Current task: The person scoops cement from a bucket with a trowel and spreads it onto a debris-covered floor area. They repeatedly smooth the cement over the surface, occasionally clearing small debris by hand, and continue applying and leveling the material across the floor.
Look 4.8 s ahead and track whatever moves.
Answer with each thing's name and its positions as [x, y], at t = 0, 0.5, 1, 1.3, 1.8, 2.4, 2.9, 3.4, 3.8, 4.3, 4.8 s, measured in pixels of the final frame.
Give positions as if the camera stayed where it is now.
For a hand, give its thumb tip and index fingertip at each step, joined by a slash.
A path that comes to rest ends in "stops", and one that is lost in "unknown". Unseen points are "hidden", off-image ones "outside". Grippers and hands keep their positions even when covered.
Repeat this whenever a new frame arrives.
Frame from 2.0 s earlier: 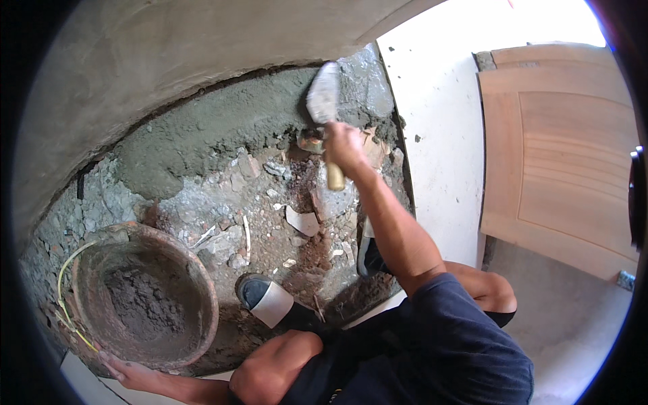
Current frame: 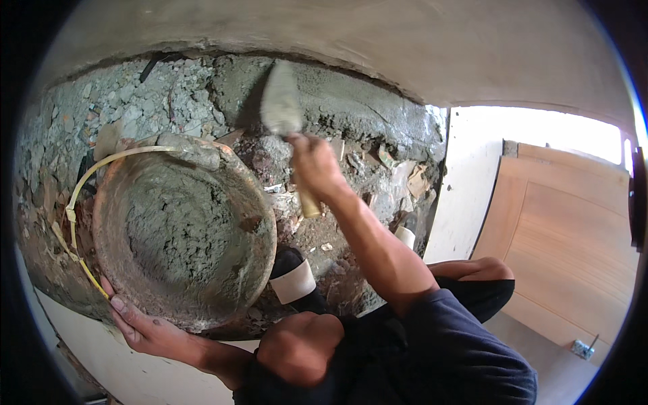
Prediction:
steel trowel with wooden handle: [281, 106] [245, 97] [254, 107] [333, 142] [438, 152] [435, 154] [436, 135] [438, 154] [428, 155] [336, 158] [244, 252]
cement bucket with yellow handle: [184, 233] [178, 234] [179, 237] [150, 247] hidden hidden hidden [133, 246] [129, 253] [168, 230] [191, 231]
left hand: [109, 301]/[103, 277] [110, 302]/[106, 282] [106, 302]/[102, 284] [97, 297]/[96, 287] unknown
right hand: [296, 131]/[298, 141] [261, 125]/[273, 134] [278, 140]/[288, 144] [357, 166]/[366, 167] [439, 172]/[428, 180] [440, 179]/[431, 184] [439, 158]/[435, 169] [439, 180]/[437, 185] [436, 179]/[429, 188] [414, 169]/[413, 154] [300, 244]/[299, 234]

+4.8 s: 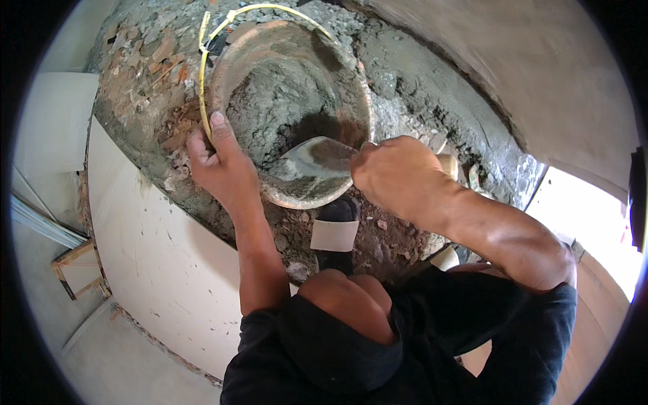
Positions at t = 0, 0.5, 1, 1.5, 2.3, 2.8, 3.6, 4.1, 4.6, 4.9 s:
steel trowel with wooden handle: [319, 162] [508, 171] [510, 181] [508, 203] [514, 301] [517, 380] hidden hidden hidden hidden
cement bucket with yellow handle: [290, 113] [302, 114] [302, 114] [250, 113] [244, 127] [244, 127] hidden hidden hidden hidden
left hand: [216, 114]/[220, 126] [196, 111]/[198, 120] [200, 105]/[190, 117] [165, 121]/[157, 129] [182, 213]/[154, 185] [125, 355]/[104, 320] outside [616, 302]/[601, 310] unknown
right hand: [371, 183]/[374, 177] [517, 217]/[522, 211] [512, 214]/[510, 221] [503, 233]/[499, 238] [503, 330]/[493, 334] outside unknown

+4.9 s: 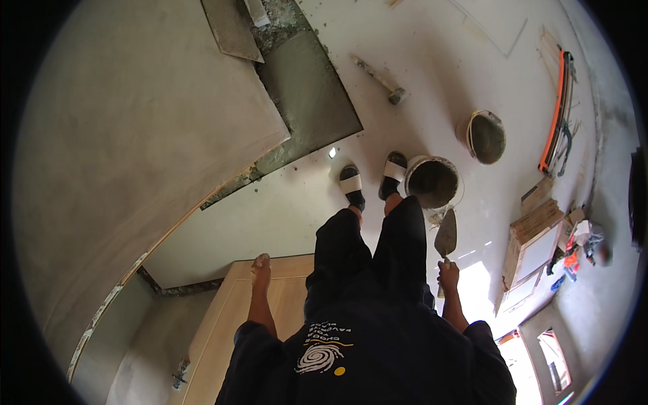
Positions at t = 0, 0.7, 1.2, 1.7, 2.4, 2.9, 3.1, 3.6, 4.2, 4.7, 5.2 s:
steel trowel with wooden handle: [447, 237] [476, 180] [475, 127] [471, 124] [495, 74] [440, 34] [414, 39] [297, 128] [293, 123] [309, 127] [343, 19]
cement bucket with wire handle: [483, 137] [483, 137] [483, 137] [483, 130] [457, 98] [425, 65] stops
left hand: [267, 257]/[265, 257] [282, 264]/[277, 266] [339, 243]/[330, 245] [343, 244]/[336, 250] [347, 225]/[341, 230] [327, 194]/[323, 197] [302, 182]/[300, 184] [289, 148]/[286, 145] [292, 143]/[287, 139] [305, 147]/[293, 141] [309, 157]/[300, 150]
right hand: [440, 262]/[443, 266] [463, 213]/[468, 215] [474, 152]/[482, 148] [474, 132]/[472, 132] [496, 98]/[496, 104] [450, 61]/[454, 59] [416, 73]/[419, 69] [306, 148]/[311, 145] [300, 144]/[305, 141] [316, 144]/[317, 144] [358, 33]/[366, 25]

